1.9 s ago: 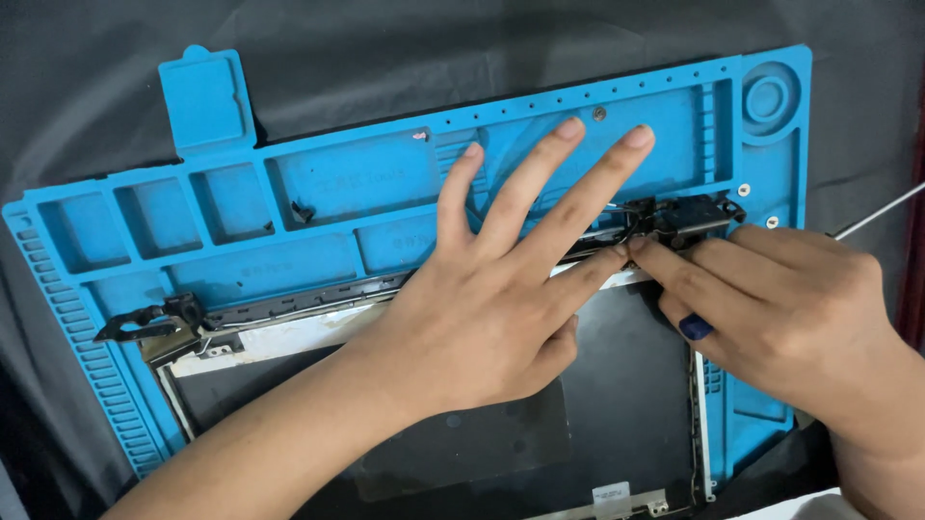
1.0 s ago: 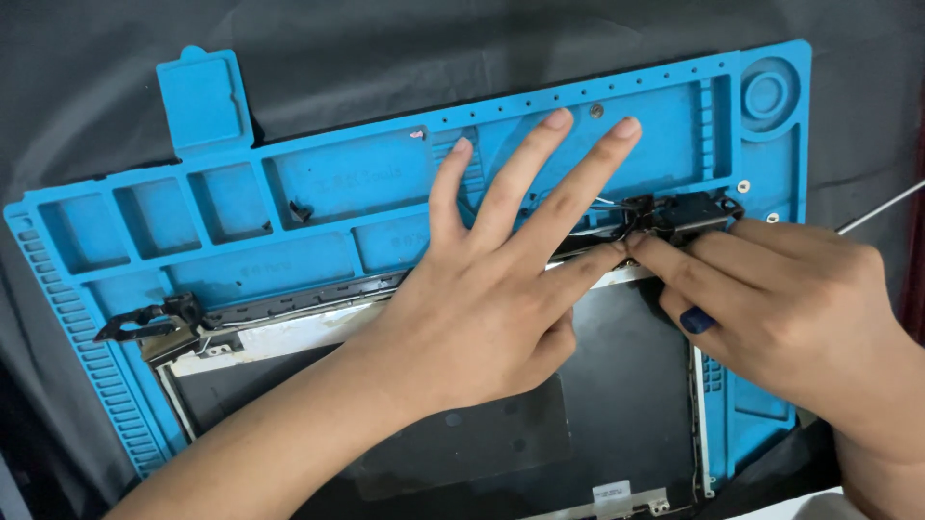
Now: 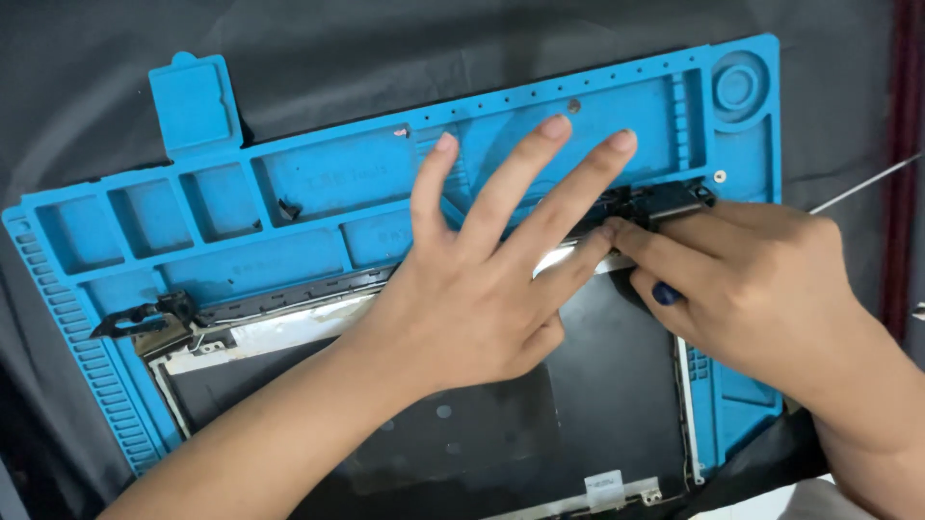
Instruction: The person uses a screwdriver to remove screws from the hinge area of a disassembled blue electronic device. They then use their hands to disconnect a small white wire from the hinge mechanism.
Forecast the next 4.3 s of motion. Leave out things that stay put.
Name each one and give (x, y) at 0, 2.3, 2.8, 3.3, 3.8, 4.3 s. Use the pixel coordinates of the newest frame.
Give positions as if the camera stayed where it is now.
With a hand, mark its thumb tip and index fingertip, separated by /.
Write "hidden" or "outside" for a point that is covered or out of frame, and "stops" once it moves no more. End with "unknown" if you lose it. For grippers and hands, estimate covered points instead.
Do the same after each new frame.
long screwdriver with dark handle: (807, 215) hidden hidden hidden outside (898, 206)
small silver screw: (753, 201) (753, 201) (753, 201) (753, 201) (644, 275) (611, 266)
left hand: (548, 312)/(588, 240) (553, 275)/(587, 228) (554, 274)/(585, 225) (562, 277)/(591, 228) (622, 333)/(659, 299) (605, 300)/(592, 271)

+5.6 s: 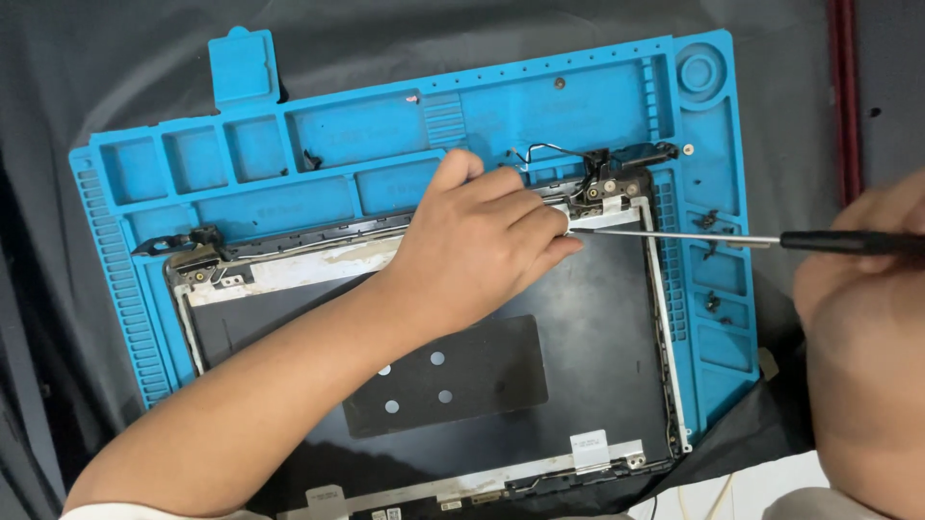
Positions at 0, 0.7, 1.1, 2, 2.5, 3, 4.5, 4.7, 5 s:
long screwdriver with dark handle: (783, 240) (827, 220) (822, 231) (786, 202) (786, 204) (787, 206) (726, 156) (725, 146) (731, 145)
left hand: (572, 251)/(548, 236) (583, 266)/(544, 235) (589, 276)/(549, 245) (593, 282)/(533, 213) (579, 269)/(591, 195) (579, 266)/(582, 200) (571, 251)/(584, 187) stops
right hand: (920, 221)/(894, 271) (922, 211)/(885, 266) (911, 219)/(884, 268) (903, 200)/(862, 217) unknown

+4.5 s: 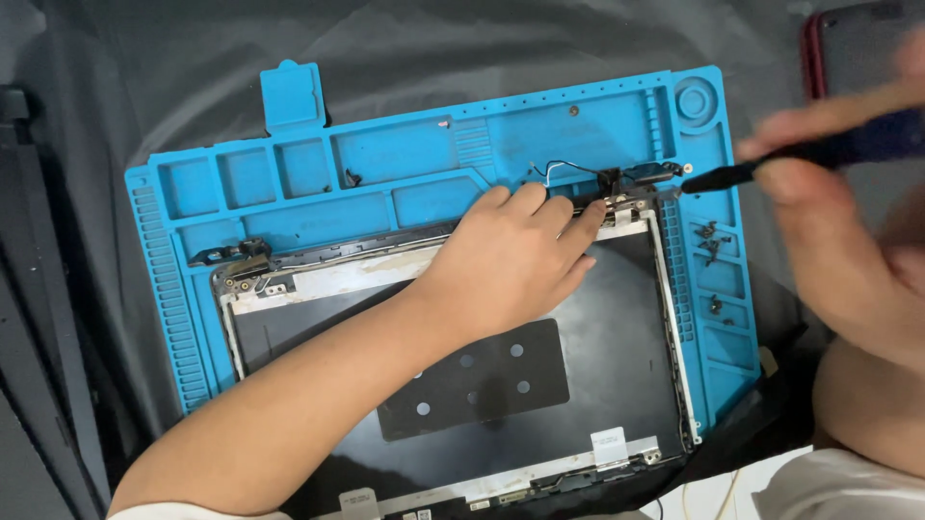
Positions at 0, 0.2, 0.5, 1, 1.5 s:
long screwdriver with dark handle: (715, 179) (721, 167) (730, 164) (717, 181) (726, 183)
right hand: (788, 184)/(794, 161) (767, 185)/(886, 45) (773, 168)/(864, 57) (795, 181)/(834, 73) (750, 194)/(779, 108)

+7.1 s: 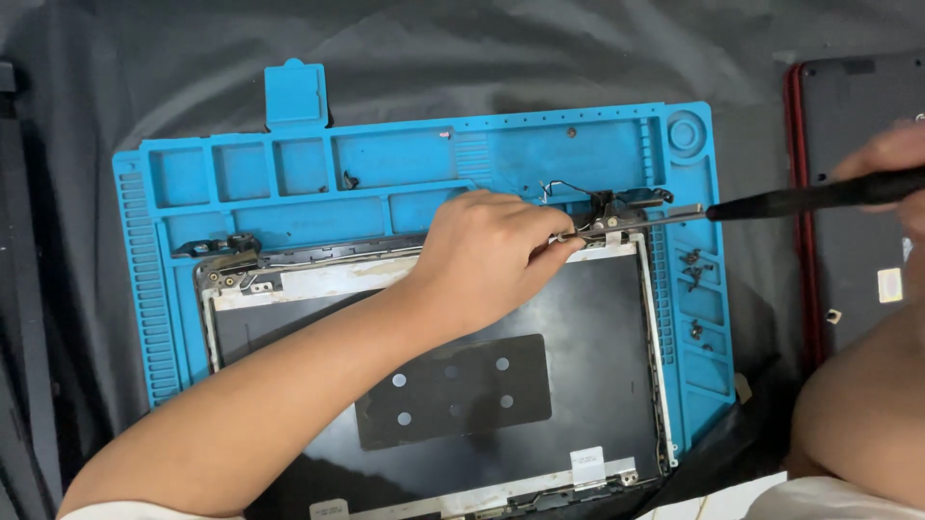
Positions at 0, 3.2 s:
right hand: (881, 186)/(868, 175) (867, 230)/(858, 230)

